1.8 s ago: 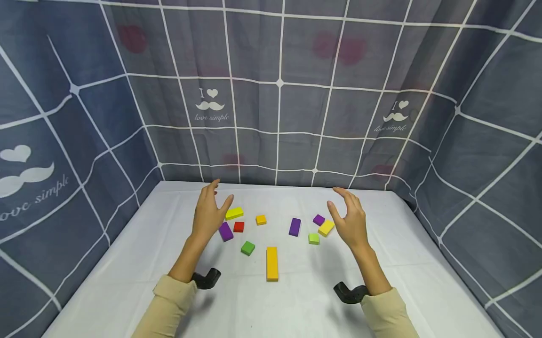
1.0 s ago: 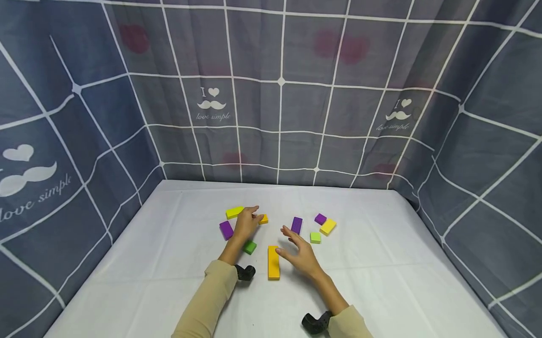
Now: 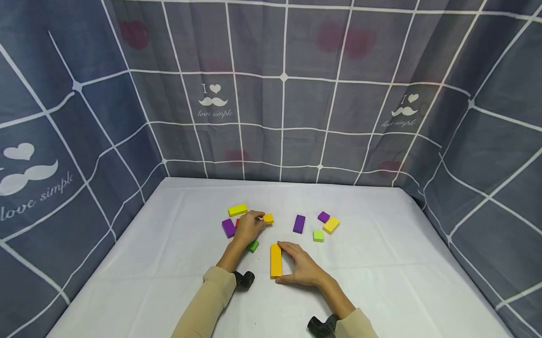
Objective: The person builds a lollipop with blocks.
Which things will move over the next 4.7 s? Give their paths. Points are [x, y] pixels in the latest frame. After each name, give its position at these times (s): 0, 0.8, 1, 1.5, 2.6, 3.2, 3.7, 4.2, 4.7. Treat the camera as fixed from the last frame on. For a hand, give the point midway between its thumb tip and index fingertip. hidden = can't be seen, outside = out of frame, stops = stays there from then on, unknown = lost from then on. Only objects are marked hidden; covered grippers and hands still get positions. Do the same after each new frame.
small orange square block: [268, 218] [274, 234] [274, 234] [275, 236] [276, 243] stops
left hand: [263, 220] [268, 235] [268, 233] [270, 236] [272, 244] [272, 244] [270, 238] [230, 222] [224, 227]

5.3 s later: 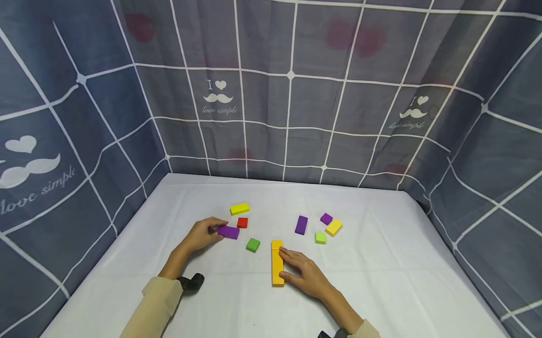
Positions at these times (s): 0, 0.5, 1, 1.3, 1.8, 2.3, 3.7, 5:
purple rectangular block: [229, 232] [229, 232] [272, 228] [274, 234] stops
dark green square block: [253, 245] [253, 245] [253, 245] [253, 245] [253, 245] [253, 245] [254, 245] [275, 228]
left hand: [221, 232] [223, 235] [266, 230] [270, 236] [270, 237] [269, 239] [251, 246] [273, 229]

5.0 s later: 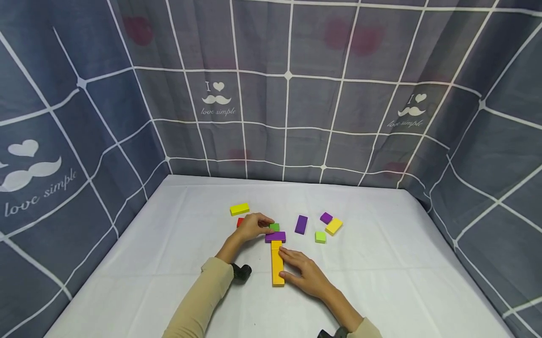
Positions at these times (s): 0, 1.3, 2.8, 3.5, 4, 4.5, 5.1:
red square block: [240, 222] [240, 222] [265, 227] [271, 228] stops
left hand: [272, 229] [246, 218] [262, 227] [267, 227] [258, 217] [234, 208] [236, 216]

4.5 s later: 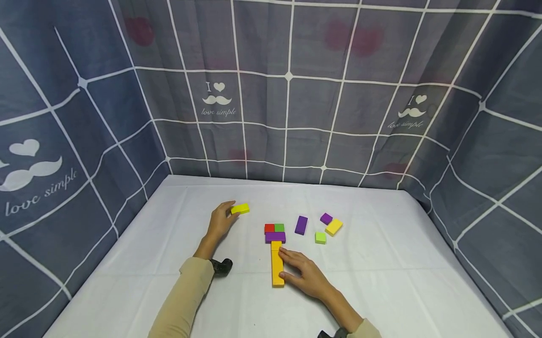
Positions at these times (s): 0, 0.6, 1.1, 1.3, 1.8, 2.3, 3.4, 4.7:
bright yellow rectangular block: [240, 208] [242, 211] [245, 216] [246, 216] [246, 217] [252, 216] [259, 225] [261, 225]
left hand: [234, 209] [236, 216] [243, 220] [244, 218] [245, 219] [253, 219] [256, 228] [257, 225]

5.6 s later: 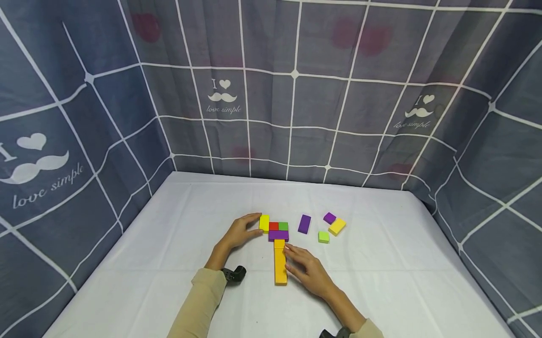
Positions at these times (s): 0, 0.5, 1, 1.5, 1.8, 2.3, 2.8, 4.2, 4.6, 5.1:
light green square block: [324, 237] [324, 237] [323, 236] [322, 236] [321, 239] [310, 220] [282, 215] [273, 219] stops
right hand: [284, 261] [319, 242] [325, 238] [325, 239] [323, 242] [311, 223] [282, 216] [273, 221] [283, 217] [318, 210]

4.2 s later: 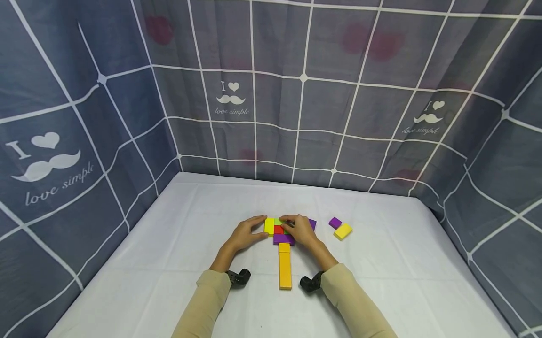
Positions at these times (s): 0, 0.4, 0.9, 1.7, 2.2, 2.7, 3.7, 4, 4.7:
small purple square block: [335, 223] [335, 223] [335, 223] [335, 223] [330, 211] [296, 215] [289, 221] stops
right hand: [278, 224] [289, 220] [325, 214] [337, 224] [331, 212] [296, 215] [287, 224] [286, 224] [303, 218]

